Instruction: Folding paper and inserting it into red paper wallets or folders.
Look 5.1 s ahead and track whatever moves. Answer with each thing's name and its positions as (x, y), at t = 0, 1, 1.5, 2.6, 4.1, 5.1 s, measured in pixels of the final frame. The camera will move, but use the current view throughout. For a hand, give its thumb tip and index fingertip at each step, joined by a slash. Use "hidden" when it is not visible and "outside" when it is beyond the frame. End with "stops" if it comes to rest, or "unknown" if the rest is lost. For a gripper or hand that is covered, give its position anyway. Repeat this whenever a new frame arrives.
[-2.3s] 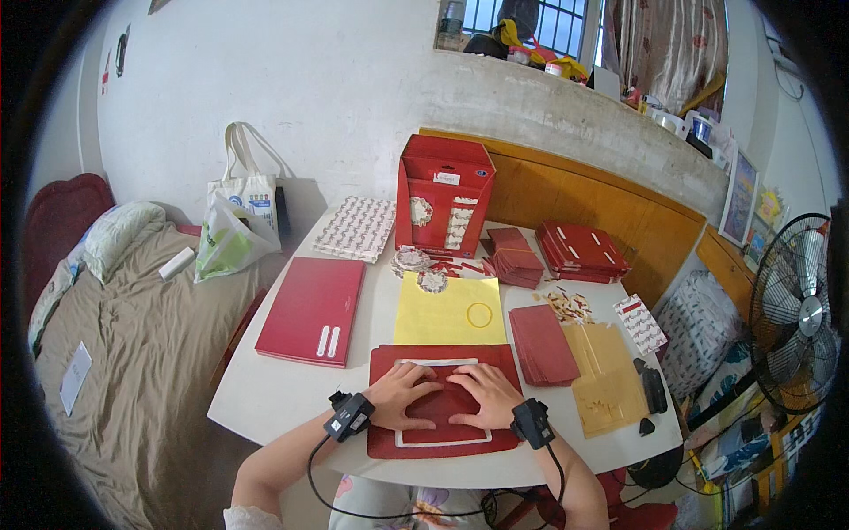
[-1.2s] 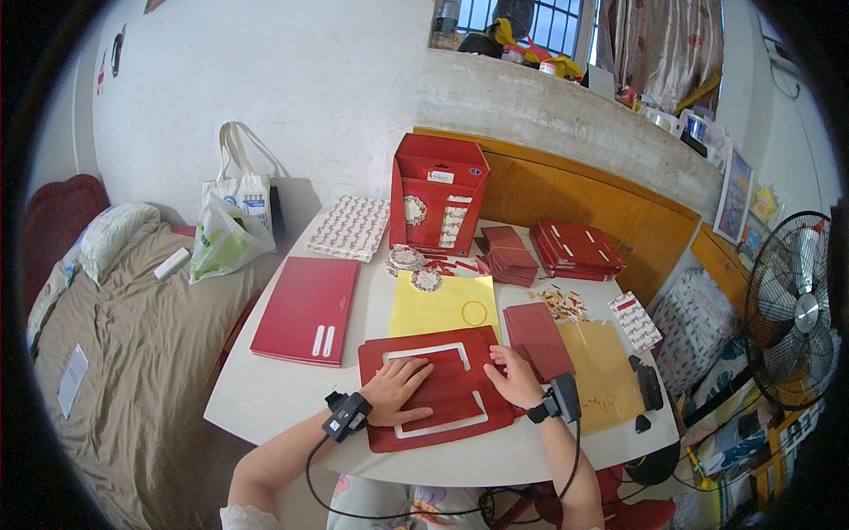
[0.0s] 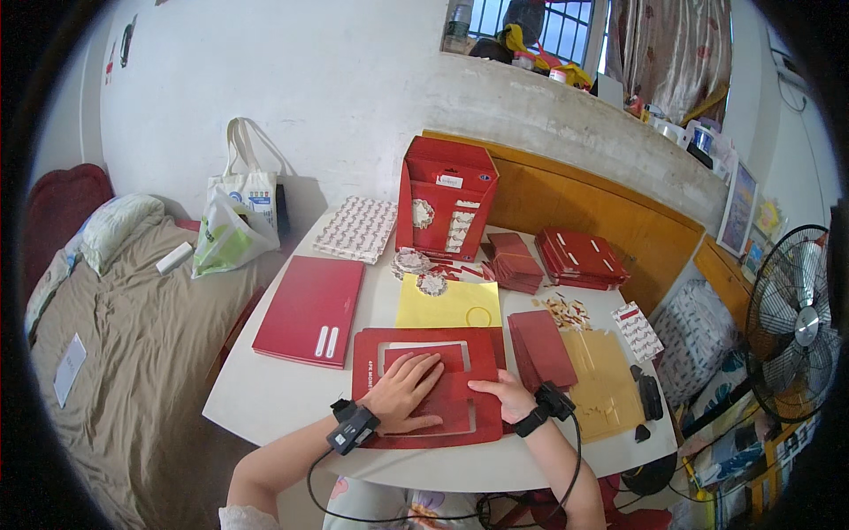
left hand: (438, 418)/(441, 365) (442, 420)/(443, 358) (438, 406)/(441, 361) (418, 402)/(426, 367) (421, 395)/(425, 351) (420, 403)/(425, 362)
right hand: (469, 385)/(467, 368) (467, 384)/(462, 366) (467, 382)/(464, 364) (456, 396)/(453, 388) (455, 393)/(464, 365) (463, 406)/(473, 360)

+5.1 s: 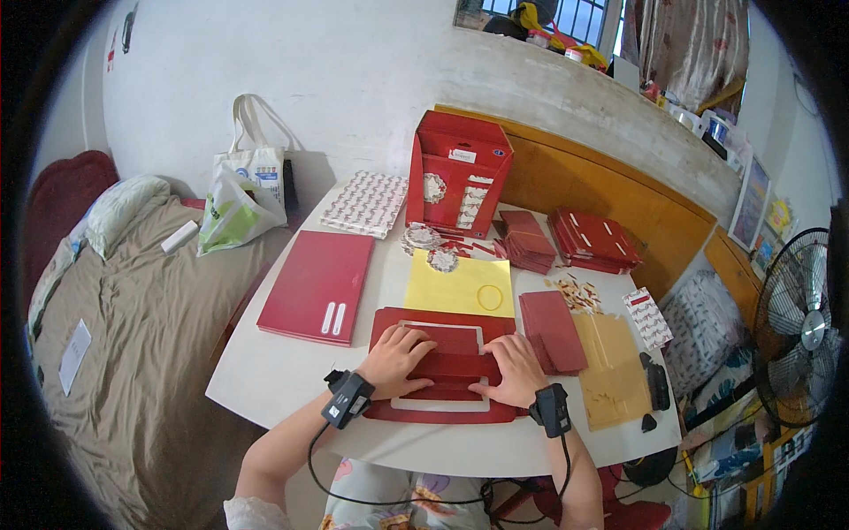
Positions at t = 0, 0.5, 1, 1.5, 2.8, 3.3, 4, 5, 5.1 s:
left hand: (428, 383)/(435, 341) (430, 385)/(439, 353) (431, 379)/(439, 346) (429, 376)/(437, 332) (429, 381)/(435, 344) (426, 381)/(433, 347) (429, 386)/(436, 355) (429, 394)/(429, 360) (428, 393)/(429, 360)
right hand: (472, 388)/(484, 340) (470, 388)/(483, 337) (482, 361)/(505, 327) (497, 344)/(507, 325) (483, 360)/(481, 337) (477, 361)/(498, 319) (467, 386)/(464, 357) (457, 395)/(457, 365) (457, 395)/(456, 365)

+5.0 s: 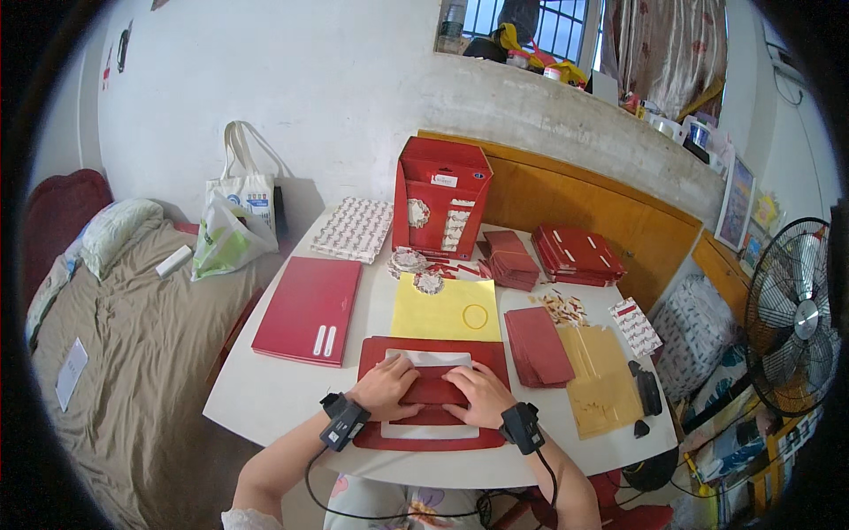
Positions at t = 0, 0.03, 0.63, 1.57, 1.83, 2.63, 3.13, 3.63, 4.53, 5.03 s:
right hand: (447, 408)/(445, 378) (447, 407)/(445, 378) (448, 399)/(446, 368) (448, 400)/(447, 373) (449, 398)/(446, 370) (447, 402)/(446, 370) (446, 402)/(447, 373) (444, 403)/(448, 374) (450, 402)/(451, 361) (456, 398)/(453, 360)

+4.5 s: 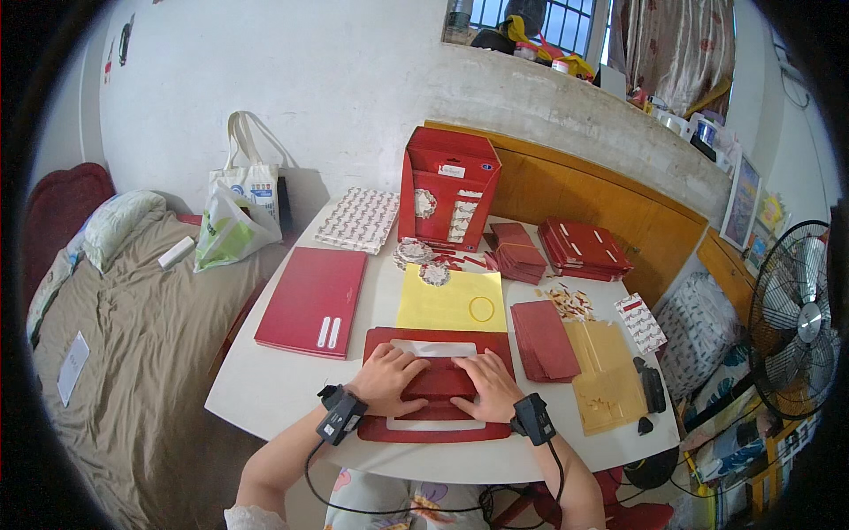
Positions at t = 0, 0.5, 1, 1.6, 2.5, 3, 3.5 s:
left hand: (425, 401)/(426, 364) (415, 400)/(427, 364) (422, 382)/(423, 343) (390, 349)/(371, 347) (396, 349)/(403, 335) (438, 378)/(439, 348) (447, 377)/(442, 350)
right hand: (454, 399)/(456, 358) (460, 396)/(459, 357) (461, 387)/(465, 349) (457, 393)/(466, 358) (493, 359)/(487, 349) (470, 375)/(470, 353) (487, 361)/(480, 353)

